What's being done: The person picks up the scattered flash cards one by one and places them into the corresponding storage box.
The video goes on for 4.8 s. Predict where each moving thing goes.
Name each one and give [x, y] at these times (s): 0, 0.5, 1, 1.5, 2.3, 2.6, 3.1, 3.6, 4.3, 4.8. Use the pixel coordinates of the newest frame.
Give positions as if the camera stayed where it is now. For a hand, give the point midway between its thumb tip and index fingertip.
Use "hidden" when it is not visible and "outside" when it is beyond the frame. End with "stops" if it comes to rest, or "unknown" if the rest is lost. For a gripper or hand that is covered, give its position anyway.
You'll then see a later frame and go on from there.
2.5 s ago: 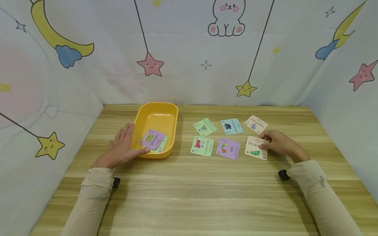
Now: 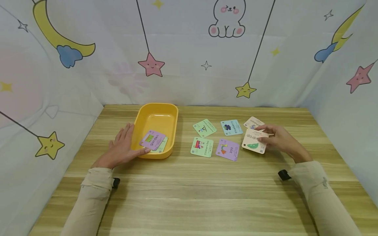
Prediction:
cream dewdrop flash card with a green leaf: [255, 141] [249, 135] [236, 131] [223, 127] [208, 123] [204, 123] [197, 122] [190, 122] [182, 123] [178, 123]
right hand: [252, 135] [246, 129] [232, 125] [220, 121] [206, 117] [202, 117] [195, 117] [188, 116] [180, 117] [176, 117]

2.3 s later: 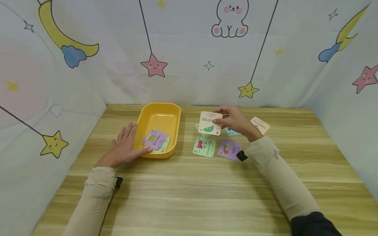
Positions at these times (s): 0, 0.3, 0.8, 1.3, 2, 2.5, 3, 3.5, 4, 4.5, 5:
cream dewdrop flash card with a green leaf: [210, 123] [206, 123] [199, 122] [192, 122] [184, 123] [180, 123] [177, 123] [174, 123] [172, 123] [167, 123] [165, 124]
right hand: [208, 117] [204, 117] [197, 116] [190, 116] [182, 116] [179, 117] [176, 117] [173, 117] [170, 118] [167, 118] [163, 119]

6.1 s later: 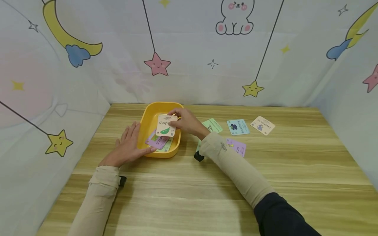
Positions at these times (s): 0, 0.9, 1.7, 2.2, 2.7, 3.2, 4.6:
cream dewdrop flash card with a green leaf: [167, 125] [167, 125] [167, 125] [166, 125] [167, 124] [167, 125] [163, 134]

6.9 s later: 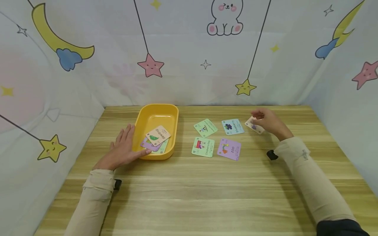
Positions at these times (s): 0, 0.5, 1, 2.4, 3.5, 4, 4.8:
right hand: [246, 117] [253, 117] [251, 122] [251, 122] [255, 121] stops

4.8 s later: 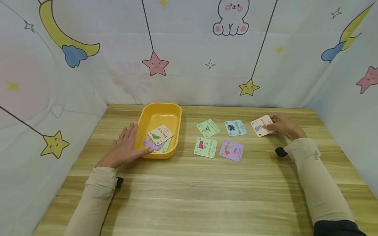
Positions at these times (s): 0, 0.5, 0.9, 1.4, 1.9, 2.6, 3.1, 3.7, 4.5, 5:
cream typhoon flash card with a blue swirl: [263, 126] [264, 125] [265, 125] [263, 123] [260, 121] [254, 120] [248, 117] [244, 115] [234, 114] [227, 115]
right hand: [259, 124] [260, 123] [261, 122] [259, 120] [257, 118] [251, 116] [245, 114] [241, 113] [231, 111] [224, 112]

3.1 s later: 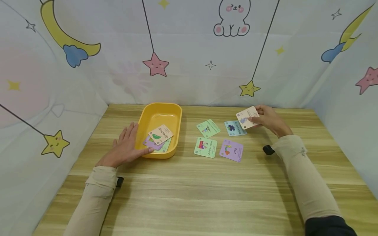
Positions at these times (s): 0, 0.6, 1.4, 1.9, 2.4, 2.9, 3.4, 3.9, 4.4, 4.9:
cream typhoon flash card with a blue swirl: [248, 117] [244, 116] [234, 115] [227, 115] [221, 116] [215, 116] [211, 116] [206, 115] [201, 114] [195, 114]
right hand: [245, 115] [241, 113] [231, 111] [224, 112] [218, 112] [212, 113] [209, 112] [204, 111] [199, 111] [193, 111]

